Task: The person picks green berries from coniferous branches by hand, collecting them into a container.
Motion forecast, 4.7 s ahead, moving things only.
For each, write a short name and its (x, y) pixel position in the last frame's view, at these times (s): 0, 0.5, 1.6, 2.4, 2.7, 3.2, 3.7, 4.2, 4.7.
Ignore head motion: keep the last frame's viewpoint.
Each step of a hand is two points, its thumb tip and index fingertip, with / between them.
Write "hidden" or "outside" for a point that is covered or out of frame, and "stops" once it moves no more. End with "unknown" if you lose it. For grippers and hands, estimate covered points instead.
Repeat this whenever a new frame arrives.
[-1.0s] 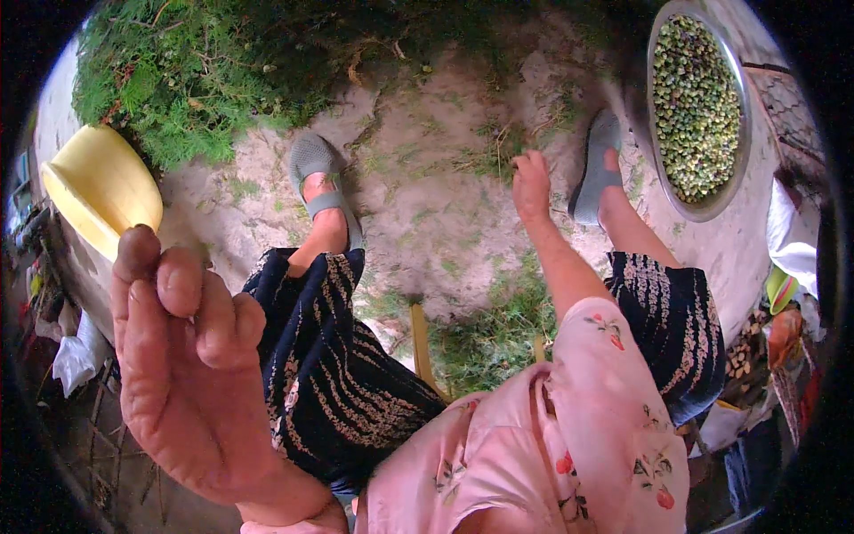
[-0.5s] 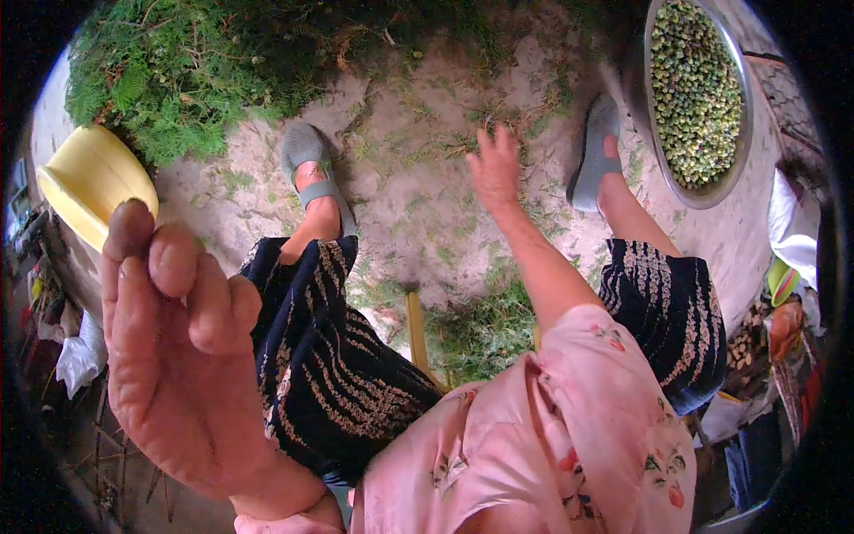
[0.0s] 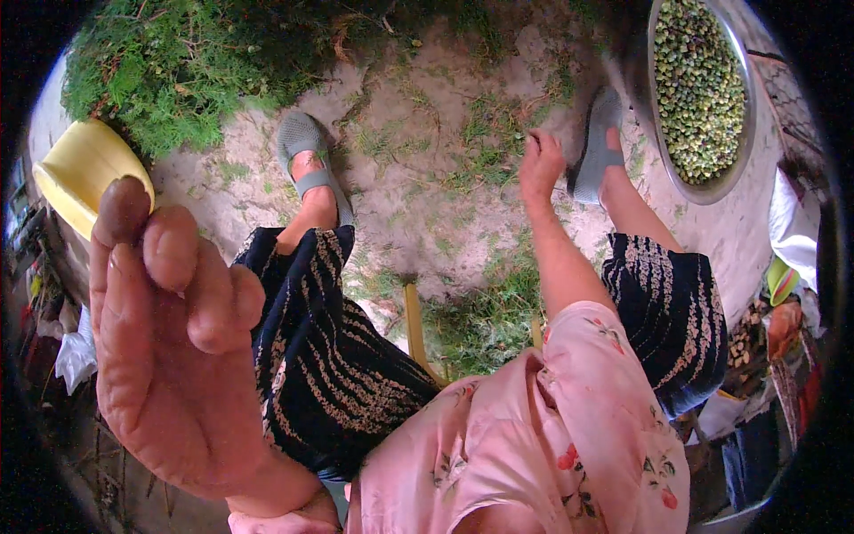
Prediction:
clump of loose conifer leaf scraps: (488, 152) (488, 152) (488, 152) (488, 152) (488, 152) (471, 175) hidden hidden hidden
left hand: (120, 269)/(139, 169) (124, 272)/(143, 168) (100, 289)/(140, 163) (149, 250)/(166, 193) (151, 237)/(173, 182) (100, 288)/(119, 158) (114, 287)/(125, 223) (110, 306)/(116, 244) (130, 295)/(135, 217)
right hand: (530, 139)/(532, 132) (501, 122)/(506, 116) (493, 143)/(496, 135) (520, 102)/(545, 82) (521, 62)/(531, 41) (491, 144)/(479, 131) (488, 80)/(502, 58) (417, 125)/(413, 113) (478, 112)/(473, 97)

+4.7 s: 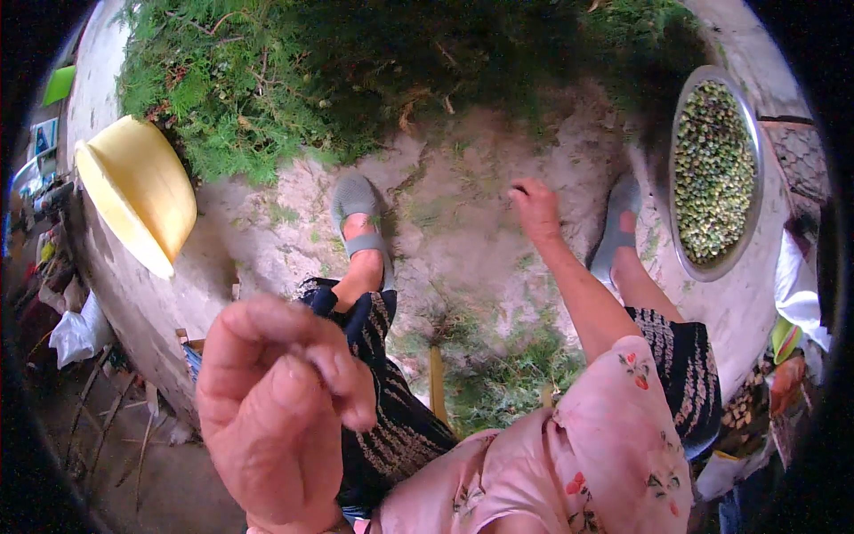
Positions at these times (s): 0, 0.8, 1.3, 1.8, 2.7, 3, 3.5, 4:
green conifer sprig: hidden hidden (458, 37) (459, 47) (468, 533) outside (547, 491) (562, 487)
left hand: (297, 363)/(301, 296) (481, 370)/(516, 331) (503, 411)/(545, 355) (481, 402)/(512, 356) (532, 511)/(545, 499) (533, 531)/(540, 513) (544, 502)/(544, 495) (544, 490)/(537, 486)
right hand: (515, 197)/(512, 182) (660, 230)/(671, 221) (491, 70)/(497, 71) (486, 115)/(476, 121) (623, 510)/(637, 497) (548, 530)/(535, 505) (621, 498)/(634, 477) (577, 512)/(575, 476)

